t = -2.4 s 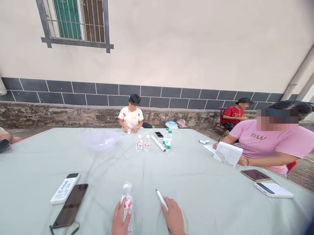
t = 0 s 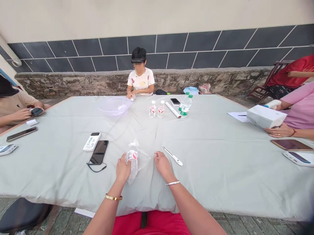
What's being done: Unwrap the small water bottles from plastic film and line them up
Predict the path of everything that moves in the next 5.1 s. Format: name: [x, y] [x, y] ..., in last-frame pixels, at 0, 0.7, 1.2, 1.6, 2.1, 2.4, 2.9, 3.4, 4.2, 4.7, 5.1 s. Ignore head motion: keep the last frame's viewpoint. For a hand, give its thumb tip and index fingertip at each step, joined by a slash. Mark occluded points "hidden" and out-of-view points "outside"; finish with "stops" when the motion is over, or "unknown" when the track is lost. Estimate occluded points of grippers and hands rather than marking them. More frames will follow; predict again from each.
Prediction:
small red-label water bottle: [132, 162] [129, 156] [125, 160] [123, 160] [128, 166] [132, 167] [156, 142] [158, 143] [159, 142] [159, 142] [154, 136]
clear plastic film: [139, 160] [138, 164] [134, 168] [139, 163] [141, 166] [137, 162] [128, 161] [136, 170] [138, 170] [129, 159] [134, 163]
left hand: [128, 159]/[125, 153] [133, 161]/[124, 153] [121, 157]/[119, 158] [114, 160]/[115, 163] [124, 157]/[120, 163] [118, 158]/[116, 162] [107, 164]/[107, 160] [120, 177]/[118, 177] [130, 157]/[133, 165] [133, 151]/[130, 150] [136, 154]/[133, 153]
right hand: [156, 157]/[154, 156] [147, 166]/[142, 154] [142, 156]/[137, 156] [119, 159]/[128, 149] [124, 165]/[131, 155] [127, 162]/[128, 164] [151, 147]/[157, 139] [149, 154]/[154, 142] [143, 155]/[144, 155] [157, 155]/[159, 150] [152, 143]/[157, 138]

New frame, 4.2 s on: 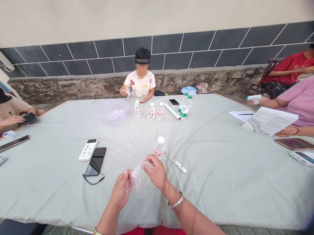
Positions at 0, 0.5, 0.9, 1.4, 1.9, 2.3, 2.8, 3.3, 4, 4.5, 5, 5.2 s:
white utility knife: [176, 163] [176, 163] [176, 163] [176, 163] [176, 163] [176, 163] [176, 163] [176, 163] [176, 163] [172, 160] [155, 150] [155, 158]
small red-label water bottle: [159, 148] [159, 148] [154, 140] [146, 115] [146, 111] stops
clear plastic film: [139, 179] [129, 166] [134, 169] [137, 176] [137, 176] [123, 135] [114, 111] stops
small red-label water bottle: [137, 109] [137, 109] [137, 109] [137, 109] [137, 109] [137, 109] [137, 109] [140, 121] [147, 156] [144, 161] stops
clear plastic film: [137, 110] [137, 110] [137, 110] [137, 110] [137, 110] [137, 110] [137, 110] [140, 122] [147, 158] [145, 164] stops
left hand: [129, 168]/[132, 176] [132, 160]/[129, 159] [136, 162]/[133, 161] [136, 169]/[137, 167] [134, 170]/[137, 168] [124, 128]/[123, 128] [123, 120]/[120, 118] [131, 157]/[133, 153] [135, 159]/[136, 158] [142, 162]/[140, 161] stops
right hand: [143, 165]/[144, 164] [159, 163]/[160, 156] [152, 148]/[157, 143] [144, 122]/[150, 119] [144, 119]/[149, 117] [142, 133]/[140, 128] [137, 124]/[139, 117] unknown

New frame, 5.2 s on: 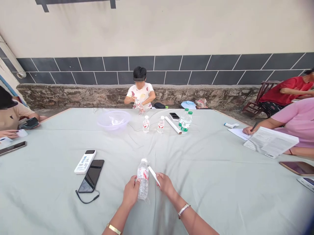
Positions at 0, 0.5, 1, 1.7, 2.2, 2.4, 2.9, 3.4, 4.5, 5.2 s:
white utility knife: [154, 176] [168, 191] [178, 180] stops
small red-label water bottle: [143, 178] [142, 178] [141, 178] [136, 177] [136, 177] [135, 175] [133, 175] [130, 176] [119, 186] [125, 189]
clear plastic film: [143, 181] [143, 182] [142, 181] [138, 180] [138, 180] [136, 181] [136, 183] [131, 186] [133, 190] [141, 192]
left hand: [137, 178]/[138, 177] [137, 178]/[138, 178] [135, 178]/[136, 179] [137, 178]/[132, 177] [137, 178]/[132, 178] [135, 177]/[131, 177] [135, 177]/[132, 180] [128, 177]/[123, 171] [127, 186]/[119, 175] [120, 186]/[118, 177]
right hand: [157, 175]/[153, 178] [173, 193]/[169, 196] [149, 167]/[150, 167] [147, 161]/[145, 165] [148, 161]/[146, 165] [140, 179]/[143, 183] [150, 196]/[151, 202] [141, 200]/[142, 203] [159, 207]/[158, 207] [163, 189]/[160, 184]

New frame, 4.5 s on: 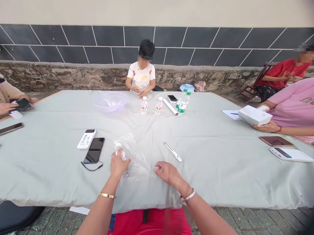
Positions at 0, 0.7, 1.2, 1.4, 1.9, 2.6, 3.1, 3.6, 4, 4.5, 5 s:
small red-label water bottle: [121, 157] [126, 160] [126, 157] [127, 156] [128, 158] [130, 159] [129, 159] [134, 158] stops
clear plastic film: [133, 159] [141, 161] [146, 160] [145, 159] [144, 157] [141, 158] [140, 158] [141, 162] [141, 162] [130, 159] [140, 161]
left hand: [128, 157]/[121, 149] [122, 157]/[120, 151] [120, 155]/[121, 161] [118, 156]/[119, 161] [122, 154]/[122, 159] [117, 155]/[118, 160] [120, 156]/[119, 160] [119, 157]/[118, 161] [117, 155]/[117, 159] [118, 156]/[118, 159] [130, 152]/[129, 155]
right hand: [155, 171]/[155, 171] [159, 159]/[157, 155] [122, 166]/[122, 153] [120, 168]/[121, 156] unknown

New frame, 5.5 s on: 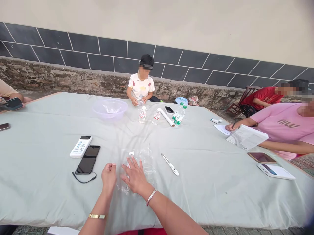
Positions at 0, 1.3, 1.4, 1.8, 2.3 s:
small red-label water bottle: [131, 166] [161, 149] stops
clear plastic film: [137, 166] [126, 170] [125, 170] [124, 189] [125, 175]
left hand: [115, 163]/[115, 166] [101, 181]/[103, 170] [97, 179]/[100, 180] [124, 178]/[120, 184] [118, 161]/[115, 159]
right hand: [125, 174]/[124, 164] [155, 154]/[162, 147] [159, 155]/[164, 149] [121, 202]/[116, 185] [134, 196]/[139, 200]

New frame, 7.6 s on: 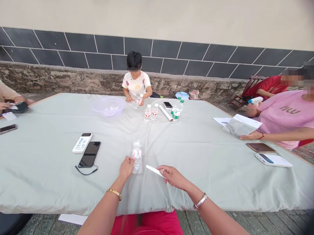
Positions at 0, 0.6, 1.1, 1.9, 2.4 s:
white utility knife: [155, 171] [163, 151] [168, 157] stops
small red-label water bottle: [137, 157] [137, 158] [135, 156] [138, 158] [147, 156]
clear plastic film: [137, 160] [137, 161] [130, 154] [130, 159] [132, 163]
left hand: [132, 157]/[131, 162] [135, 147]/[135, 150] [120, 150]/[122, 153] [130, 160]/[126, 159] [120, 159]/[120, 161]
right hand: [161, 171]/[156, 173] [159, 159]/[157, 152] [129, 158]/[129, 154] [136, 158]/[134, 155] [143, 162]/[144, 153]

